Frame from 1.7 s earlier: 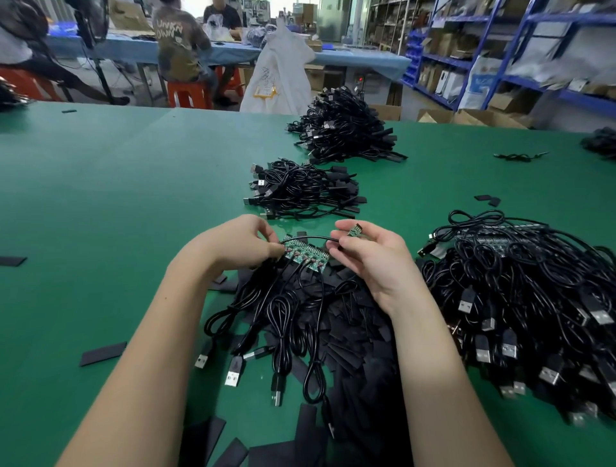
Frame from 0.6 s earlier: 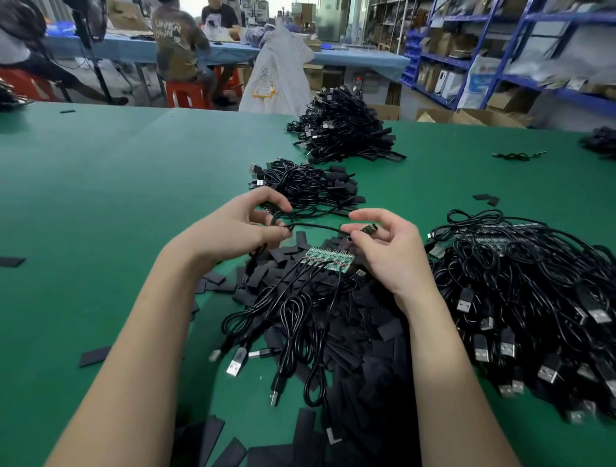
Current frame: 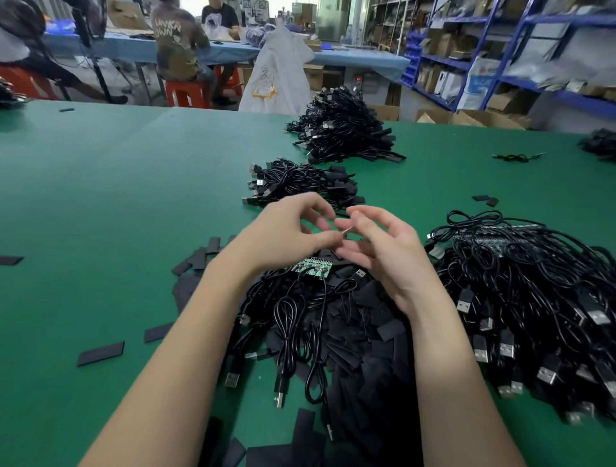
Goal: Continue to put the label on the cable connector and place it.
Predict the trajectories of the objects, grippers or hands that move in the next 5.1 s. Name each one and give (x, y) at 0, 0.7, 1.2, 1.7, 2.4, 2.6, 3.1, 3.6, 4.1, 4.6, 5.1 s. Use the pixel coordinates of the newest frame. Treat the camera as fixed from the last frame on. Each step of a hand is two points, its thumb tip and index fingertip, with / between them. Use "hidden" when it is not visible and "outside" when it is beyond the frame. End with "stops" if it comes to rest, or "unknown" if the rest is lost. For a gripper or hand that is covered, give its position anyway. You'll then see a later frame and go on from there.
black USB cable with small circuit board: (344, 232) (312, 218) (307, 215) (314, 220) (332, 237) (331, 238) (331, 240) (327, 250) (330, 243) (332, 235) (333, 230)
flat black sleeve label: hidden hidden (309, 240) (336, 222) (352, 221) (349, 223) (344, 230) (348, 230) (346, 231) (345, 229) (345, 221)
left hand: (345, 237)/(336, 221) (318, 223)/(315, 222) (309, 219)/(307, 223) (317, 226)/(309, 224) (332, 245)/(327, 240) (331, 246)/(327, 241) (333, 246)/(331, 239) (319, 263)/(318, 245) (326, 249)/(325, 240) (326, 237)/(327, 236) (331, 234)/(326, 234)
right hand: (351, 214)/(346, 212) (306, 244)/(309, 236) (313, 244)/(308, 239) (332, 235)/(334, 224) (349, 229)/(350, 218) (345, 231)/(346, 220) (340, 238)/(339, 228) (346, 235)/(348, 221) (346, 230)/(350, 212) (343, 231)/(349, 220) (342, 219)/(351, 204)

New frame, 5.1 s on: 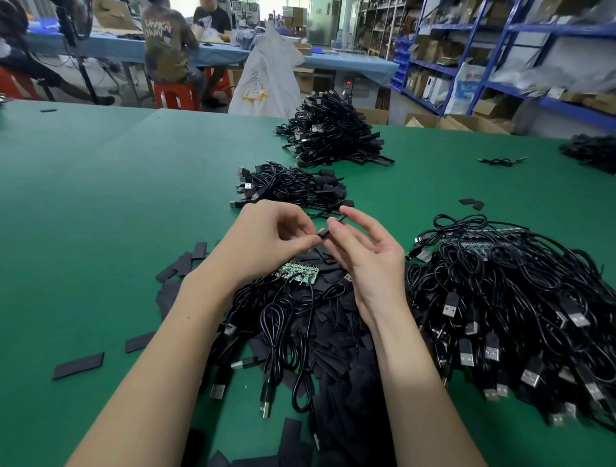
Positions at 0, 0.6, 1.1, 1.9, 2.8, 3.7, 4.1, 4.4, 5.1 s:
circuit board strip with attached black USB cables: (274, 315) (274, 315) (274, 315) (274, 315) (274, 314) (266, 317) (266, 320) (267, 320) (255, 325)
black USB cable with small circuit board: (320, 235) (321, 234) (305, 244) (298, 171) (283, 171) hidden hidden hidden hidden
flat black sleeve label: (332, 225) (334, 224) (352, 223) hidden hidden hidden hidden hidden hidden
left hand: (319, 239)/(313, 239) (321, 238)/(315, 239) (299, 245)/(299, 252) (305, 175)/(301, 161) (295, 257)/(299, 257) (311, 250)/(322, 248) (311, 249)/(327, 248) (312, 246)/(330, 244) (314, 230)/(313, 232)
right hand: (330, 224)/(338, 209) (332, 227)/(340, 211) (351, 223)/(363, 208) (370, 221)/(362, 219) (309, 262)/(309, 257) (313, 249)/(311, 246) (315, 246)/(313, 242) (316, 247)/(313, 243) (324, 236)/(320, 235)

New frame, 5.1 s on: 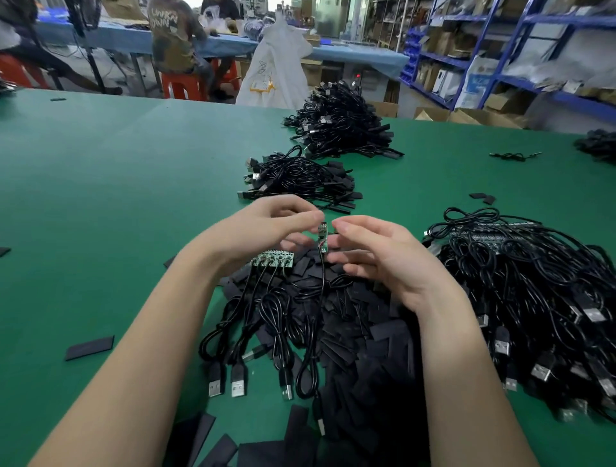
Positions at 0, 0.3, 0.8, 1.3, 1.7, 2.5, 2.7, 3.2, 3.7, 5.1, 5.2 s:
black USB cable with small circuit board: (312, 342) (312, 345) (311, 345) (311, 340) (311, 340) (311, 345) (310, 347) (312, 338) (316, 323) (317, 309) (318, 309)
flat black sleeve label: hidden hidden (353, 294) (353, 259) (345, 249) (373, 221) (372, 226) (364, 228) (366, 226) (363, 223) (361, 222)
left hand: (323, 219)/(322, 221) (316, 246)/(317, 233) (319, 244)/(319, 234) (328, 250)/(327, 232) (332, 250)/(331, 233) (353, 249)/(353, 241) (353, 254)/(355, 244) (351, 248)/(347, 240) (352, 251)/(345, 245) (349, 241)/(339, 228) (348, 242)/(340, 230)
right hand: (334, 225)/(329, 225) (342, 286)/(337, 277) (343, 304)/(339, 294) (338, 274)/(352, 261) (331, 264)/(342, 248) (365, 217)/(366, 213) (370, 221)/(365, 217) (360, 223)/(356, 221) (362, 220)/(362, 220) (362, 220)/(360, 213) (361, 217)/(367, 202)

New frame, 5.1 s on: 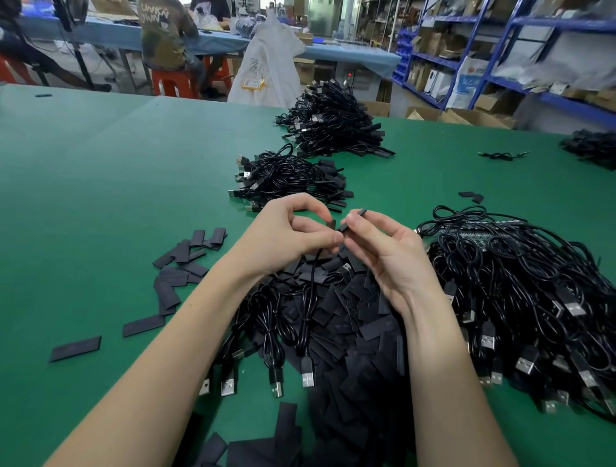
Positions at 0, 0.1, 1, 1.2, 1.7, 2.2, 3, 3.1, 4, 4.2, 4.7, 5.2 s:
circuit board strip with attached black USB cables: (260, 310) (260, 310) (260, 310) (260, 310) (260, 310) (260, 310) (258, 305) (257, 305) (266, 292) (266, 292) (268, 291) (266, 307)
black USB cable with small circuit board: (307, 306) (308, 306) (311, 297) (311, 278) (293, 171) (285, 170) hidden hidden hidden hidden hidden hidden
black USB cable with small circuit board: (328, 279) (328, 279) (328, 279) (328, 279) (328, 279) (328, 279) (328, 279) (328, 279) (299, 262) (298, 262) (303, 257) (310, 273)
flat black sleeve label: (352, 221) (351, 220) (360, 215) (370, 205) hidden hidden hidden hidden hidden hidden hidden hidden
left hand: (339, 238)/(329, 226) (338, 240)/(330, 227) (342, 250)/(334, 254) (341, 229)/(344, 242) (329, 158)/(323, 164) (309, 169)/(306, 156) (271, 231)/(272, 235) (273, 234)/(272, 241) (305, 223)/(315, 227) (308, 223)/(316, 228) (311, 218)/(317, 221) (279, 187)/(273, 190)
right hand: (352, 218)/(350, 211) (350, 214)/(357, 200) (356, 211)/(364, 202) (383, 197)/(378, 198) (399, 203)/(380, 204) (389, 207)/(369, 209) (340, 215)/(328, 217) (328, 216)/(319, 219) (308, 225)/(303, 225) (312, 225)/(306, 222) (315, 219)/(313, 219) (336, 208)/(332, 210)

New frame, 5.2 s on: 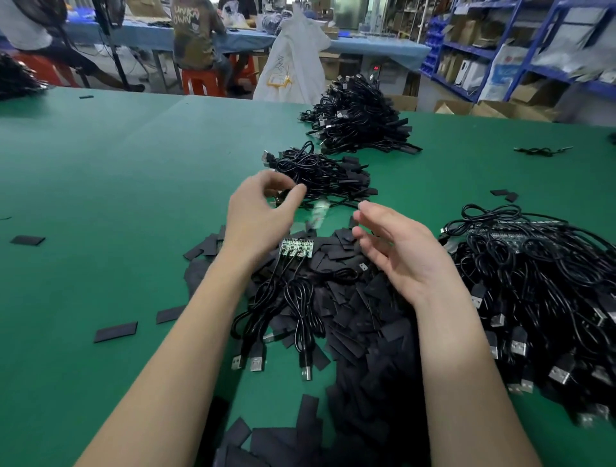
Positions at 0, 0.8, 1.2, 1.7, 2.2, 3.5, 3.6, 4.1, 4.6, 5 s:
black USB cable with small circuit board: (332, 270) (333, 272) (330, 274) (318, 268) (316, 271) (330, 267) (330, 267) (330, 267) (331, 265) (335, 253)
flat black sleeve label: hidden hidden hidden (349, 287) (351, 271) (382, 213) (384, 212) (382, 218) (373, 218) (385, 211)
left hand: (303, 184)/(297, 187) (341, 195)/(345, 190) (343, 190)/(347, 195) (320, 230)/(325, 231) (318, 236)/(331, 235) (351, 241)/(349, 231) (352, 241)/(351, 230) (351, 243)/(354, 232) (349, 238)/(353, 229) (357, 234)/(351, 222)
right hand: (359, 206)/(355, 207) (342, 221)/(340, 228) (344, 232)/(343, 232) (342, 297)/(342, 285) (344, 277)/(349, 273) (378, 216)/(375, 206) (380, 216)/(377, 206) (379, 220)/(375, 215) (367, 221)/(366, 215) (379, 212)/(374, 210)

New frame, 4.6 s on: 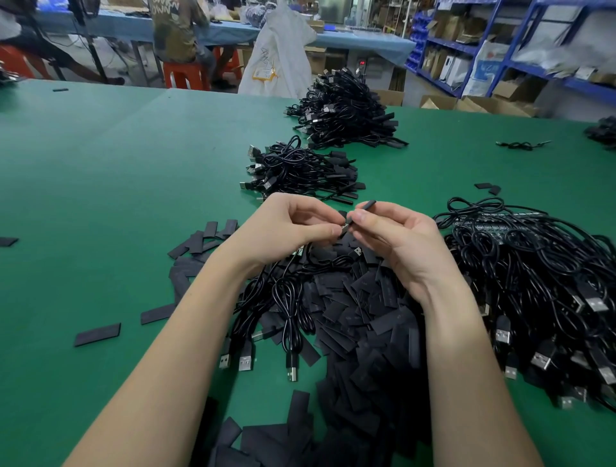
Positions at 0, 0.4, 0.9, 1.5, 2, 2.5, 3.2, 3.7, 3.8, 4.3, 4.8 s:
black USB cable with small circuit board: (320, 260) (324, 248) (325, 244) (326, 241) (327, 238) (334, 230) (304, 157) hidden hidden hidden hidden
flat black sleeve label: (361, 213) (372, 206) (364, 203) (358, 195) (358, 193) (383, 194) hidden hidden hidden hidden hidden
left hand: (337, 232)/(341, 223) (345, 228)/(339, 216) (344, 220)/(338, 212) (340, 213)/(335, 207) (343, 215)/(337, 208) (352, 204)/(353, 212) (327, 141)/(328, 142) (331, 162)/(334, 152) (328, 177)/(332, 173) (300, 242)/(288, 229) (300, 229)/(302, 207)
right hand: (355, 215)/(354, 209) (367, 207)/(362, 205) (359, 203)/(357, 202) (354, 194)/(365, 178) (357, 192)/(362, 179) (395, 185)/(395, 181) (390, 199)/(373, 200) (384, 201)/(370, 201) (381, 201)/(368, 201) (337, 216)/(332, 221) (320, 227)/(324, 231)

